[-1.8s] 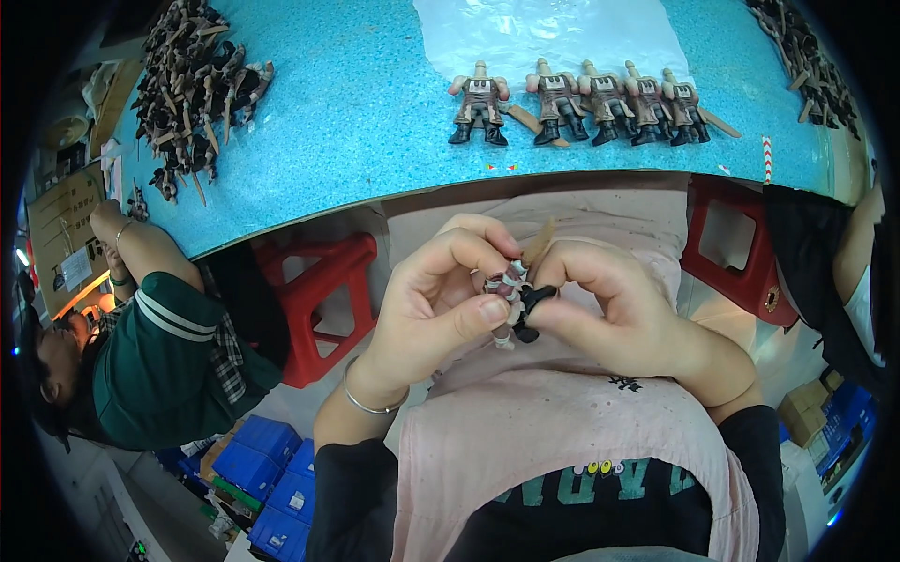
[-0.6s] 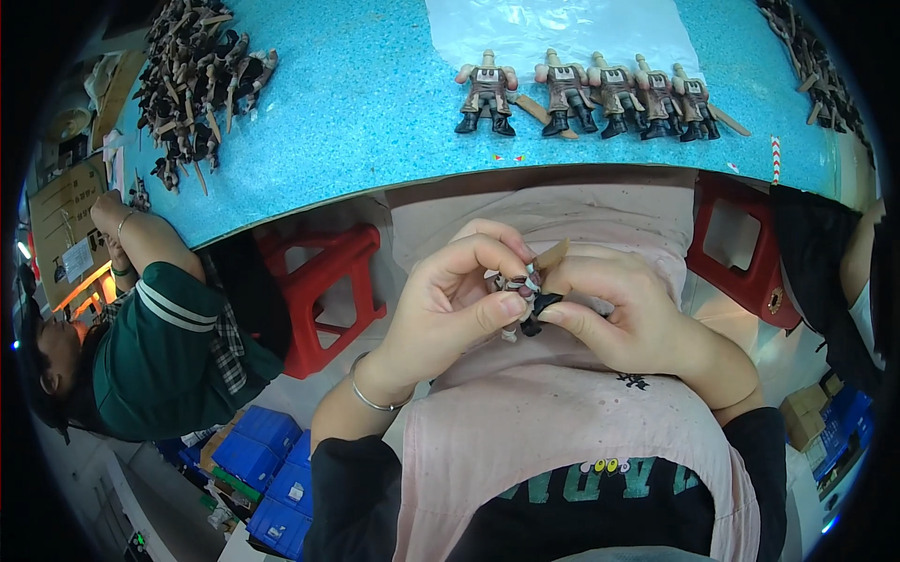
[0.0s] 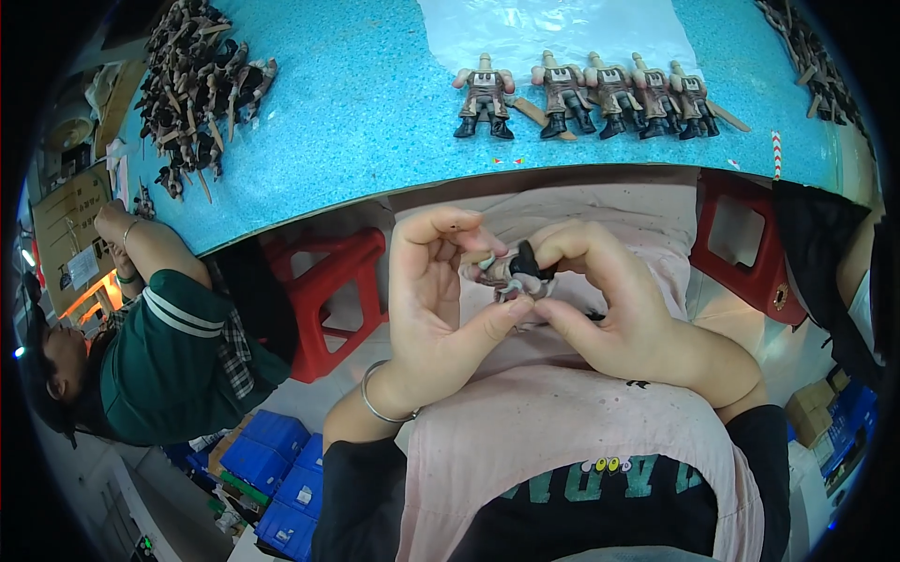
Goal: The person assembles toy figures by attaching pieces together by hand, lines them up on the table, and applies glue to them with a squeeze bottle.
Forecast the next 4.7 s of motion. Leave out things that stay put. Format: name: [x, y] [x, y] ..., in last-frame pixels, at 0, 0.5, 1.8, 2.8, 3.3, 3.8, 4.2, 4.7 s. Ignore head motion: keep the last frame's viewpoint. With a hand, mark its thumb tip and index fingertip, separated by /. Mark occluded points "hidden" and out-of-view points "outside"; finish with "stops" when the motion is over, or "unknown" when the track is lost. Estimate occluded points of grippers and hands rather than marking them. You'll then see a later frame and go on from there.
toy figure with brown apron and sword: [512, 273] [532, 280] [277, 126] [242, 116] stops
toy figure with brown apron and sword: [485, 96] [485, 96] [485, 96] [481, 112] [381, 118] [470, 196] [473, 208] [482, 217]
beige toy arms piece: hidden hidden hidden outside [619, 26] [509, 209] [497, 228] [506, 217]
left hand: [526, 308]/[473, 214] [540, 331]/[538, 254] [307, 162]/[299, 117] [492, 165]/[498, 61] [427, 165]/[390, 89] [498, 250]/[463, 139] [506, 259]/[475, 157] [490, 222]/[490, 183]
right hand: [536, 313]/[535, 262] [544, 307]/[542, 210] outside outside [634, 9]/[590, 15] [540, 224]/[514, 187] [527, 239]/[504, 203] [532, 232]/[517, 199]

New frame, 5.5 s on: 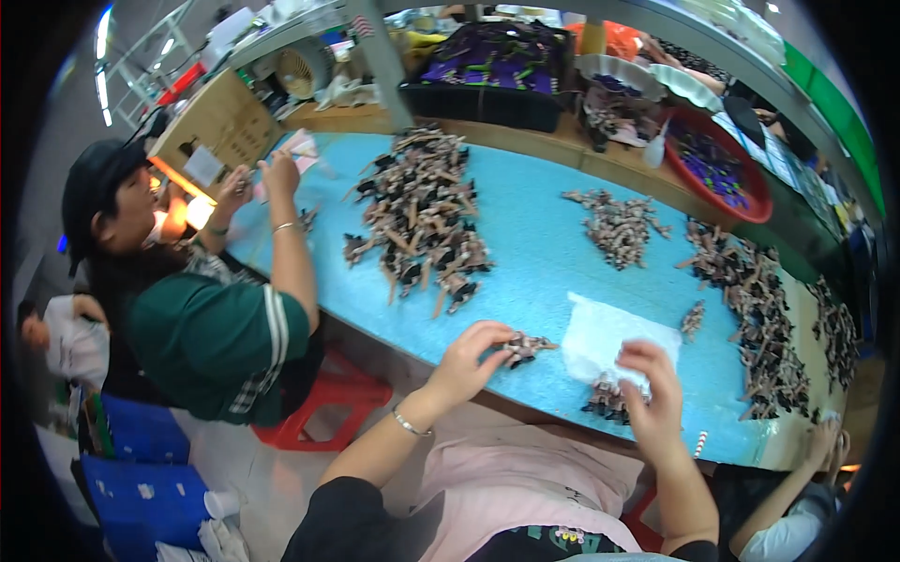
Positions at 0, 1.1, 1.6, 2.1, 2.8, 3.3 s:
left hand: [503, 355]/[508, 339] [517, 343]/[514, 332] [509, 335]/[508, 325] [524, 342]/[521, 326] [498, 347]/[502, 330] [490, 343]/[496, 327]
right hand: [622, 380]/[619, 358] [597, 101]/[597, 105] unknown

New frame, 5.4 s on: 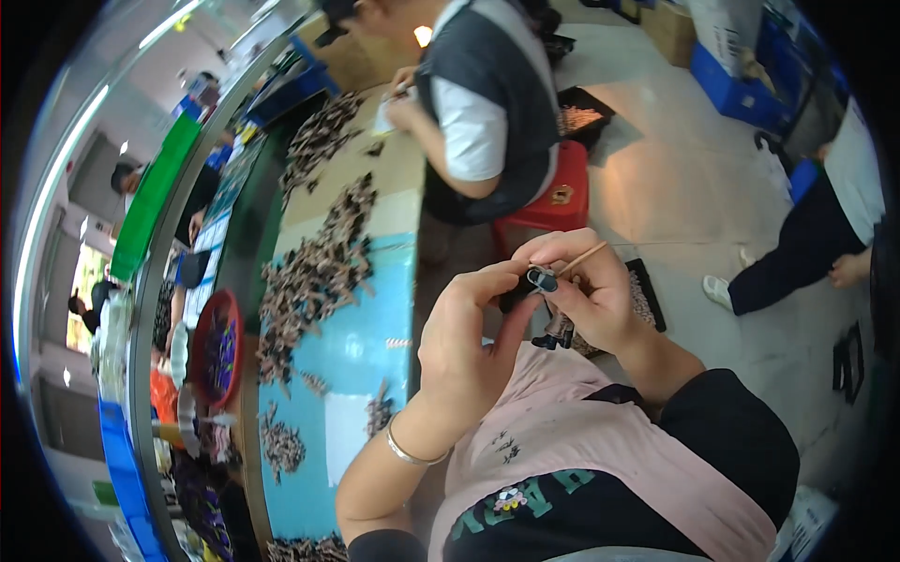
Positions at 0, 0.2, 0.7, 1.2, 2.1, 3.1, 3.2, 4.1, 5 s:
toy figure with black boots and sword: [532, 282] [656, 248] [723, 226] [740, 215] [773, 201] [768, 190] [769, 190] [772, 191] [783, 202]
toy figure with black boots and sword: [555, 333] [598, 322] [673, 299] [727, 280] [761, 241] [755, 229] [755, 230] [758, 231] [764, 244]
left hand: [525, 302]/[503, 275] [635, 276]/[647, 246] [702, 267]/[740, 235] [675, 331]/[712, 291] [521, 401]/[526, 392] [518, 401]/[521, 392] unknown
right hand: [539, 286]/[534, 252] [661, 254]/[659, 231] [724, 238]/[716, 216] [754, 227]/[744, 202] [787, 207]/[780, 190] [782, 192]/[774, 180] [783, 193]/[772, 182] [785, 195]/[776, 183] [798, 214]/[787, 194]

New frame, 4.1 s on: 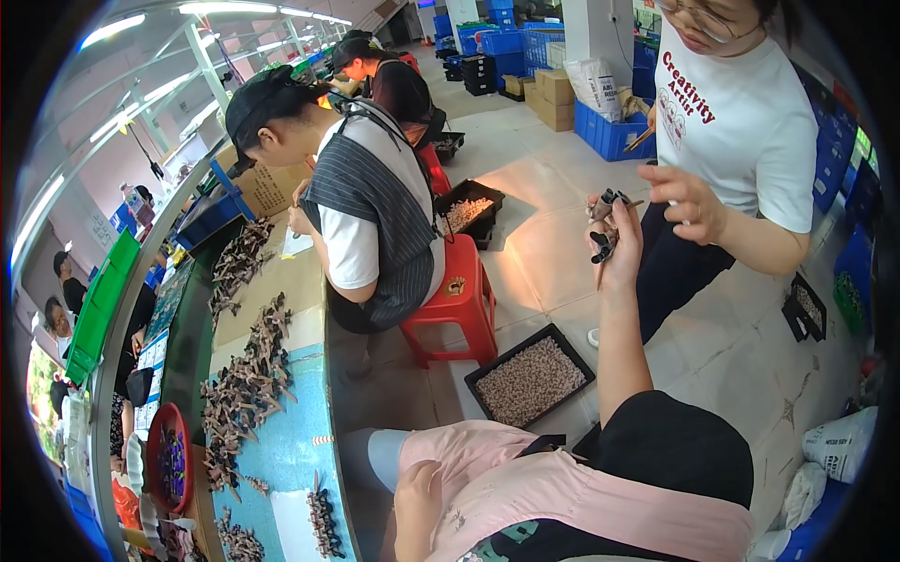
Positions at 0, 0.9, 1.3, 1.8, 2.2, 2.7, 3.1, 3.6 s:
toy figure with black boots and sword: [605, 205] [616, 208] [616, 209] [628, 210] [615, 211] [605, 221] [599, 242] [581, 231]
toy figure with black boots and sword: [603, 246] [610, 254] [610, 254] [615, 256] [603, 257] [592, 267] [584, 282] [574, 275]
right hand: [618, 202]/[608, 196] [634, 210]/[618, 199] [638, 211]/[614, 201] [640, 214]/[627, 202] [626, 217]/[622, 200] [606, 231]/[619, 209] [588, 251]/[614, 226] [570, 237]/[592, 215]

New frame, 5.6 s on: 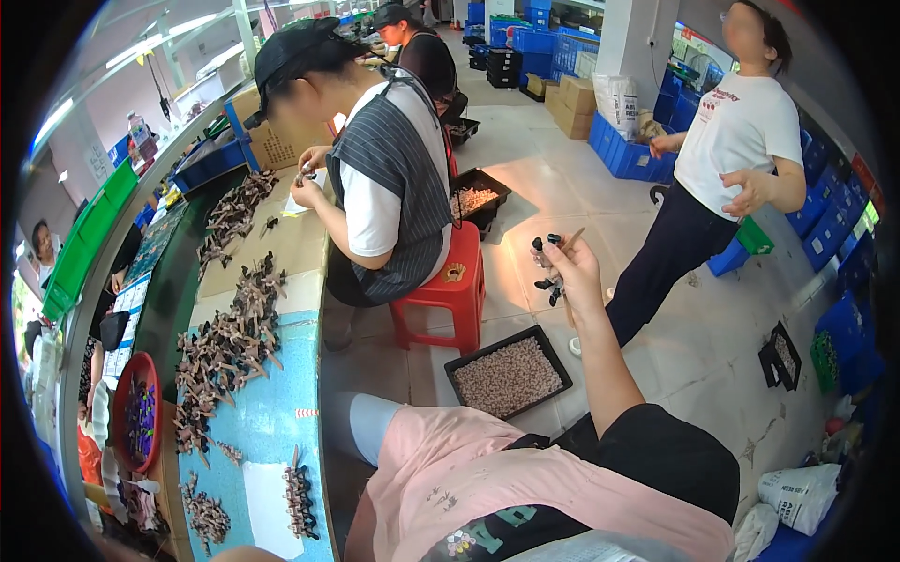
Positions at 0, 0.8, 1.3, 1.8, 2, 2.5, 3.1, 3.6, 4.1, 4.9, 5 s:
toy figure with black boots and sword: [546, 250] [524, 245] [449, 275] [431, 298] [392, 348] [333, 431] [295, 471] [170, 525] hidden hidden hidden
toy figure with black boots and sword: [553, 287] [532, 284] [470, 315] [454, 332] [424, 373] [355, 454] [327, 482] [309, 450] [284, 455] [244, 493] [240, 497]
right hand: [548, 243]/[547, 237] [523, 241]/[527, 232] [448, 280]/[452, 266] [430, 302]/[432, 285] [393, 355]/[390, 331] [332, 440]/[316, 419] [300, 475]/[291, 462] [299, 435]/[296, 444] [287, 463]/[274, 439] [235, 484]/[237, 487] [228, 486]/[231, 494]

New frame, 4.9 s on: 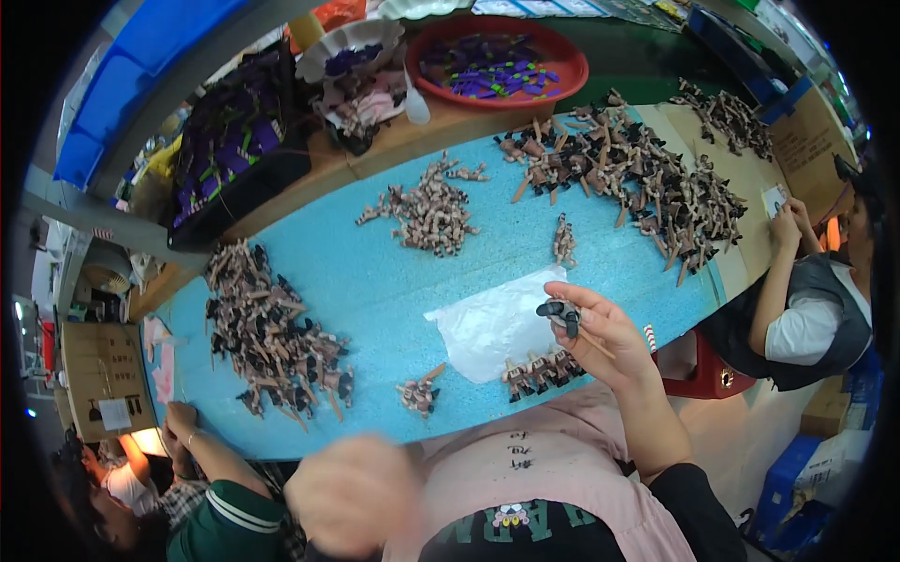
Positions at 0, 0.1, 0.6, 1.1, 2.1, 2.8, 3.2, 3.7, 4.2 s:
toy figure with brown apron and sword: [418, 396] [418, 396] [418, 396] [418, 396] [418, 396] [446, 399] [494, 397] [501, 407] [501, 403]
toy figure with black boots and sword: [561, 313] [562, 320] [572, 335] hidden hidden hidden hidden hidden hidden
left hand: outside/[364, 550] [463, 417]/[473, 403] [554, 344]/[554, 331] [327, 107]/[325, 107] [410, 414]/[395, 386] [466, 426]/[435, 378] [510, 425]/[480, 381] [509, 423]/[500, 399] [509, 431]/[503, 388]
right hand: [584, 312]/[548, 284] [585, 309]/[539, 285] [585, 336]/[557, 308] [633, 283]/[627, 281] [639, 278]/[631, 274] [646, 285]/[637, 277] [521, 396]/[501, 393] [520, 412]/[516, 407] [516, 422]/[505, 381]

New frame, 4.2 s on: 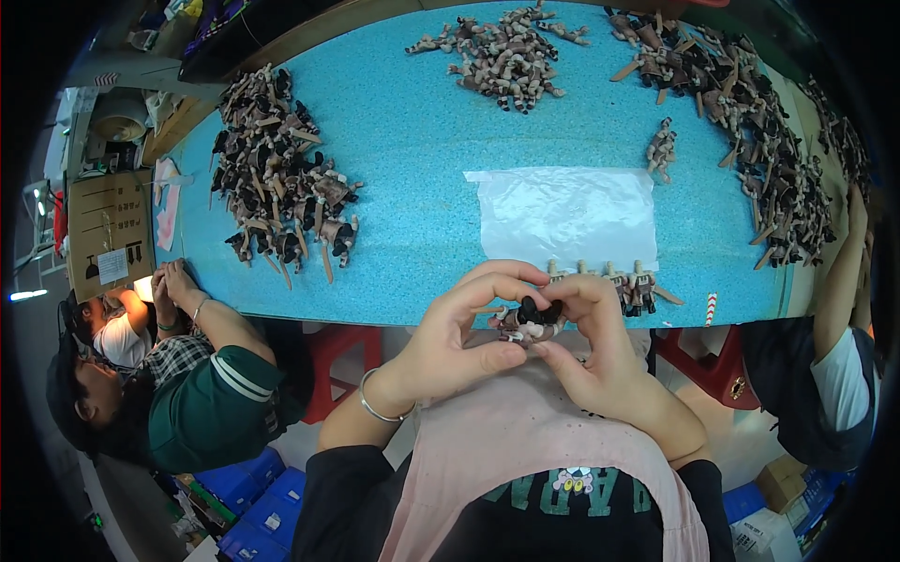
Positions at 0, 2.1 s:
toy figure with brown apron and sword: [530, 319] [334, 233]
left hand: [528, 361]/[539, 300] [417, 264]/[416, 228]
right hand: [539, 347]/[544, 291] [686, 155]/[677, 141]

